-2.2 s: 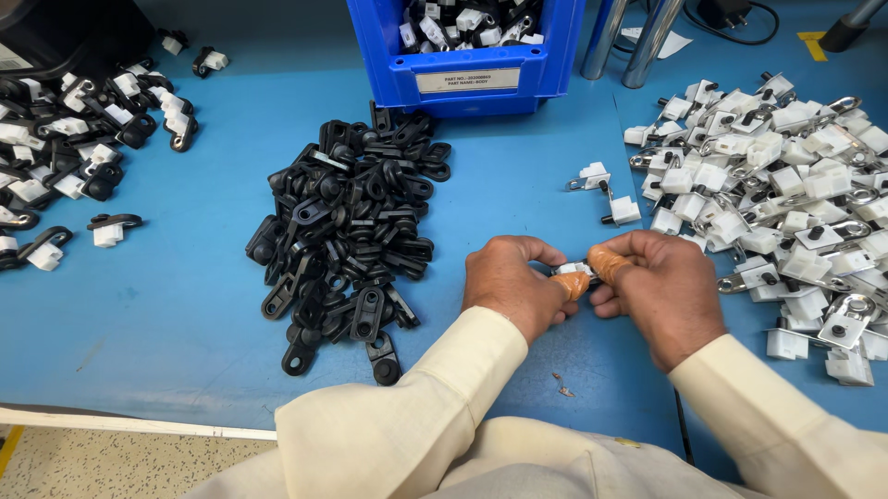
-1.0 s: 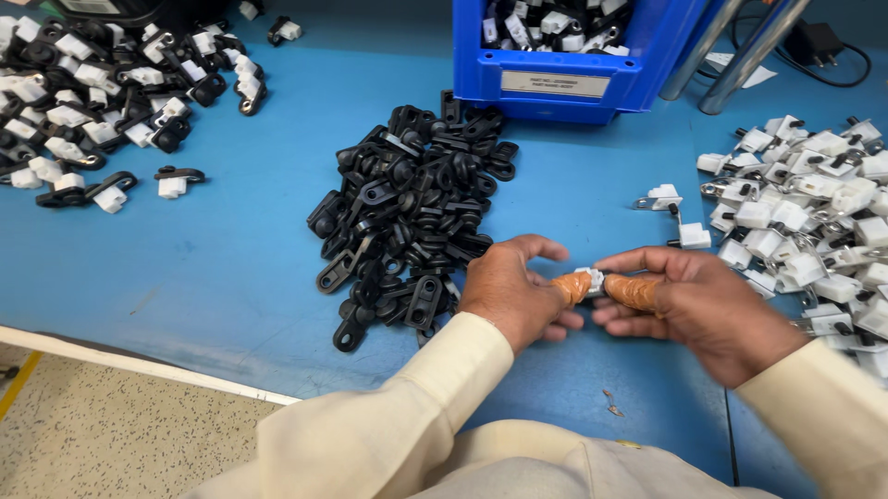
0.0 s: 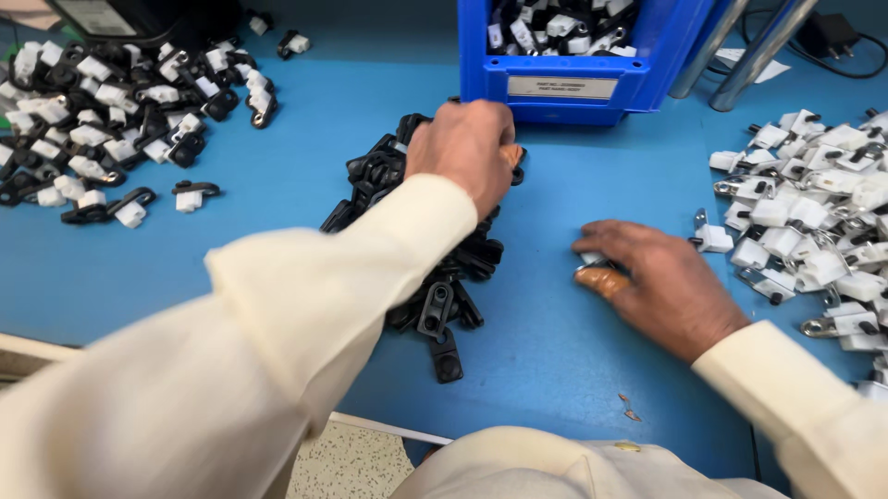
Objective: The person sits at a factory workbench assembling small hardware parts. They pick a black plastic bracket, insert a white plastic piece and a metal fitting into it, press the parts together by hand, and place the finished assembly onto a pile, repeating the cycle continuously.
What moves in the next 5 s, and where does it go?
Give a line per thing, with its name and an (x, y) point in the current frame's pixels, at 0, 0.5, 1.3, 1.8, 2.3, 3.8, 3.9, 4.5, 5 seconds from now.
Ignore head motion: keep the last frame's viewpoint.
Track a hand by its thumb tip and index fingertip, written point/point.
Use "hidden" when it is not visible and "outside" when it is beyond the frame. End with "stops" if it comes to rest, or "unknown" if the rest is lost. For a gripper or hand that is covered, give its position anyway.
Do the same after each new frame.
white plastic piece with metal plate: (594, 259) (627, 272) (644, 270) (669, 271) (672, 264) (653, 287) (650, 285) (641, 270) (642, 272)
black oblong bracket: hidden (547, 168) (576, 264) (595, 275) (599, 280) hidden hidden (628, 281) (641, 294)
left hand: (510, 160)/(504, 149) (528, 186)/(537, 167) (567, 273)/(550, 244) (592, 265)/(579, 254) (593, 274)/(574, 268) (618, 291)/(604, 299) (629, 292)/(608, 287) (634, 309)/(621, 310) (629, 292)/(631, 311)
right hand: (585, 275)/(583, 243) (654, 283)/(632, 264) (625, 285)/(635, 251) (665, 286)/(668, 248) (664, 281)/(677, 249) (660, 305)/(644, 271) (654, 301)/(645, 267) (665, 294)/(633, 256) (652, 277)/(628, 256)

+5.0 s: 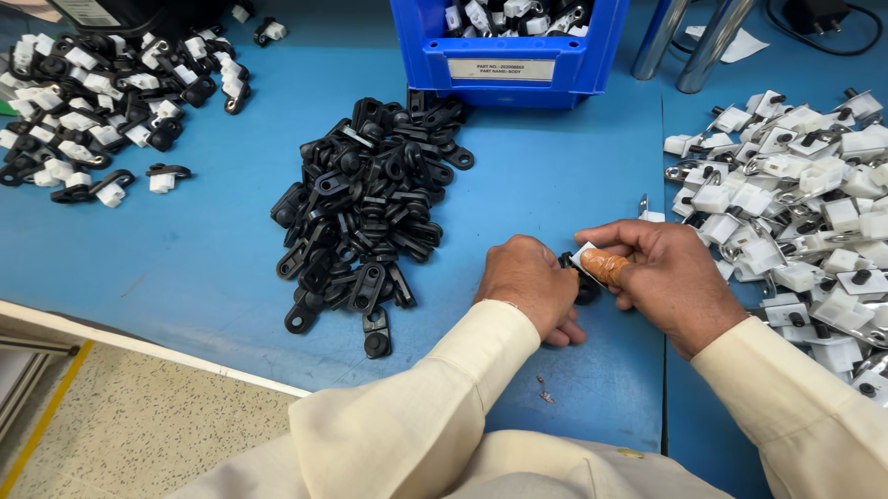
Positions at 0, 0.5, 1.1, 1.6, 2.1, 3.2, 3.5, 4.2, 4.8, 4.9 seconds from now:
white plastic piece with metal plate: (584, 258) (582, 250) (582, 257) (576, 251) (579, 281) (574, 265) (577, 275) (567, 253) (574, 246) (573, 248)
black oblong bracket: (579, 280) (574, 281) (580, 291) (564, 287) (574, 297) (576, 282) (581, 285) (563, 260) (565, 251) (565, 253)
left hand: (566, 278)/(569, 297) (561, 266)/(570, 271) (571, 283)/(559, 293) (564, 267)/(559, 275) (557, 295)/(563, 298) (573, 289)/(570, 250) (579, 302)/(580, 256) (568, 283)/(569, 233) (578, 273)/(570, 234) (582, 269)/(570, 235)
right hand: (596, 264)/(576, 242) (596, 262)/(582, 239) (589, 265)/(577, 243) (584, 262)/(579, 244) (578, 264)/(576, 270) (600, 271)/(592, 278) (603, 274)/(595, 287) (603, 279)/(590, 269) (611, 260)/(599, 273) (607, 257)/(601, 266)

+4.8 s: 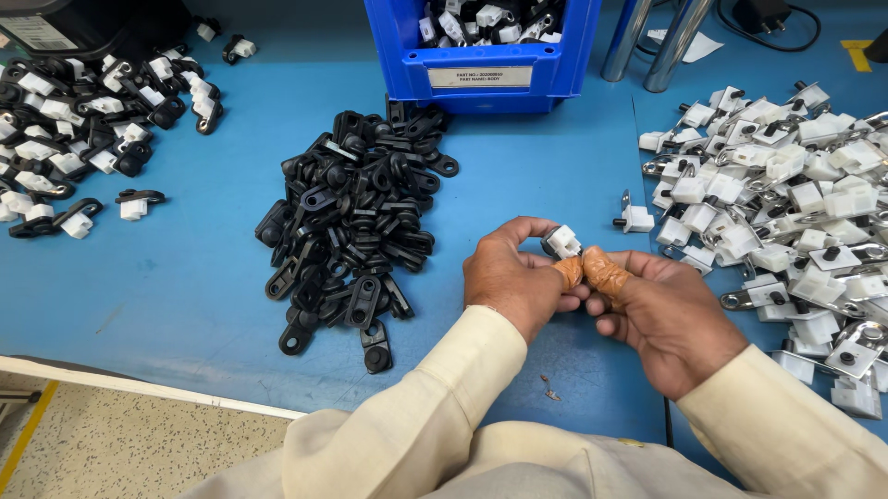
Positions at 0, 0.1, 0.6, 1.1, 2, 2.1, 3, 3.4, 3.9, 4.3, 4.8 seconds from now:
white plastic piece with metal plate: (563, 244) (562, 245) (567, 247) (571, 261) (596, 242) (595, 241) (604, 236) (603, 247) (592, 253) hidden hidden
black oblong bracket: (555, 249) (555, 251) (561, 254) (568, 265) (592, 242) (589, 241) (604, 232) (597, 245) (578, 260) hidden hidden
left hand: (569, 270)/(558, 233) (573, 266)/(558, 233) (578, 266)/(556, 243) (577, 272)/(569, 249) (595, 264)/(591, 256) (592, 264)/(588, 253) (592, 248)/(594, 249) (609, 268)/(593, 241) (587, 280)/(585, 257) (523, 311)/(512, 292) (457, 143)/(442, 141)
right hand: (600, 255)/(588, 268) (596, 252)/(590, 261) (612, 259)/(598, 250) (610, 251)/(600, 254) (620, 235)/(611, 252) (617, 234)/(607, 246) (618, 251)/(602, 257) (635, 250)/(620, 241) (621, 255)/(603, 254) (591, 37)/(584, 42) (590, 272)/(586, 245)

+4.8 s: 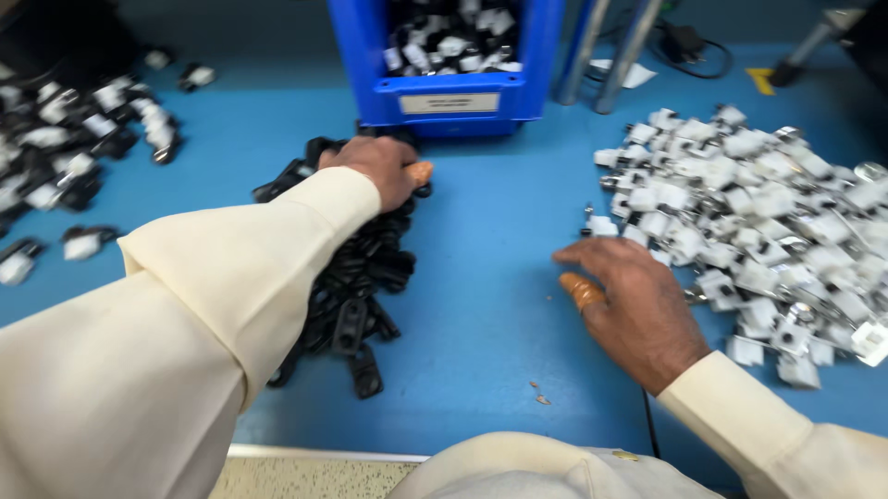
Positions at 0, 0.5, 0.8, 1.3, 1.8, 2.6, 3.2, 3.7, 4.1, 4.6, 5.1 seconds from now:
white plastic piece with metal plate: (601, 227) (578, 270) (576, 269) (561, 256) (565, 248) (590, 271) (581, 274) (567, 288) (568, 277) (567, 269) (565, 264)
black oblong bracket: hidden (491, 234) (499, 278) (507, 260) (512, 283) (569, 296) (572, 302) (552, 288) (553, 282) (553, 275) (562, 293)
left hand: (428, 165)/(413, 164) (472, 243)/(474, 235) (467, 276)/(481, 248) (510, 279)/(503, 243) (512, 275)/(501, 258) (547, 285)/(535, 283) (553, 292)/(545, 300) (540, 281)/(547, 289) (549, 288)/(539, 279) (550, 295)/(547, 298) (537, 282)/(547, 284)
right hand: (564, 282)/(559, 256) (571, 289)/(578, 245) (574, 289)/(565, 251) (559, 281)/(563, 238) (562, 263)/(571, 239) (593, 283)/(596, 262) (586, 290)/(588, 261) (591, 305)/(574, 269) (570, 292)/(565, 262) (593, 280)/(566, 258) (571, 275)/(561, 253)

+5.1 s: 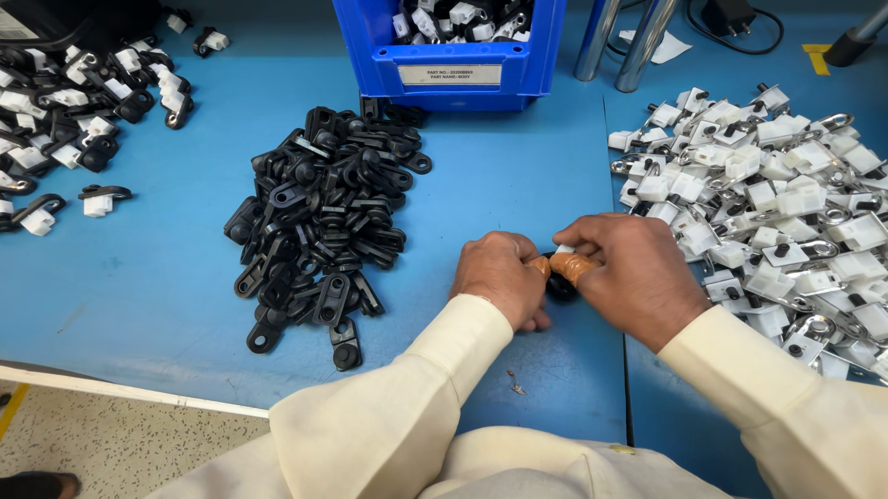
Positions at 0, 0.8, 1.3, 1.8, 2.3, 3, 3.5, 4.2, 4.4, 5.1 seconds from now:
white plastic piece with metal plate: (565, 251) (563, 269) (554, 266) (554, 259) (533, 246) (548, 238) (550, 231) (557, 226) (560, 245) (581, 253)
black oblong bracket: (558, 281) (553, 264) (546, 264) (553, 270) (533, 253) (550, 247) (546, 236) (549, 231) (552, 241) (575, 251)
left hand: (532, 268)/(544, 271) (567, 282)/(557, 291) (551, 280)/(545, 293) (551, 284)/(556, 293) (537, 266)/(544, 279) (550, 264)/(560, 273) (559, 248)/(561, 264) (559, 261)/(569, 259) (547, 264)/(544, 236) (579, 264)/(564, 259)
right hand: (569, 263)/(561, 240) (565, 253)/(569, 261) (561, 240)/(567, 257) (571, 253)/(571, 271) (575, 275)/(558, 257) (595, 243)/(573, 266) (594, 237)/(575, 258) (588, 254)/(579, 257) (589, 254)/(586, 258) (619, 220)/(602, 240)

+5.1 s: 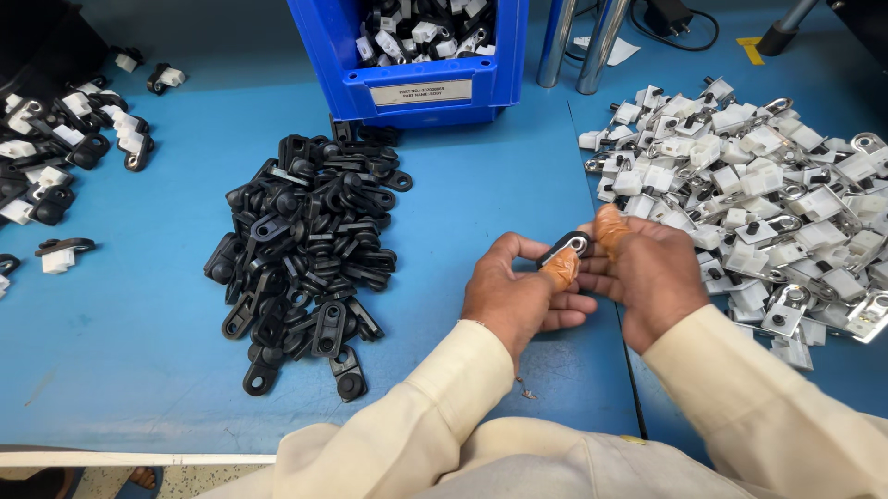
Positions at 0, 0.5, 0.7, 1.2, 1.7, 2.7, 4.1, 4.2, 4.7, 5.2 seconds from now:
white plastic piece with metal plate: hidden (586, 217) (586, 217) (586, 217) (586, 217) (586, 217) (579, 218) (579, 218) (569, 236) (546, 236)
black oblong bracket: hidden hidden hidden hidden hidden hidden hidden hidden (413, 139) (485, 206)
left hand: (568, 262)/(552, 259) (561, 269)/(556, 259) (556, 261)/(559, 257) (554, 266)/(553, 259) (552, 266)/(557, 263) (565, 276)/(554, 263) (382, 174)/(372, 157) (384, 165)/(370, 144) (396, 140)/(388, 138) (468, 220)/(469, 220)
right hand: (600, 215)/(585, 236) (599, 238)/(586, 246) (605, 253)/(585, 256) (605, 262)/(578, 257) (588, 269)/(576, 265) (593, 240)/(584, 238) (553, 196)/(545, 184) (585, 234)/(581, 215) (571, 243)/(567, 220) (547, 242)/(553, 215)

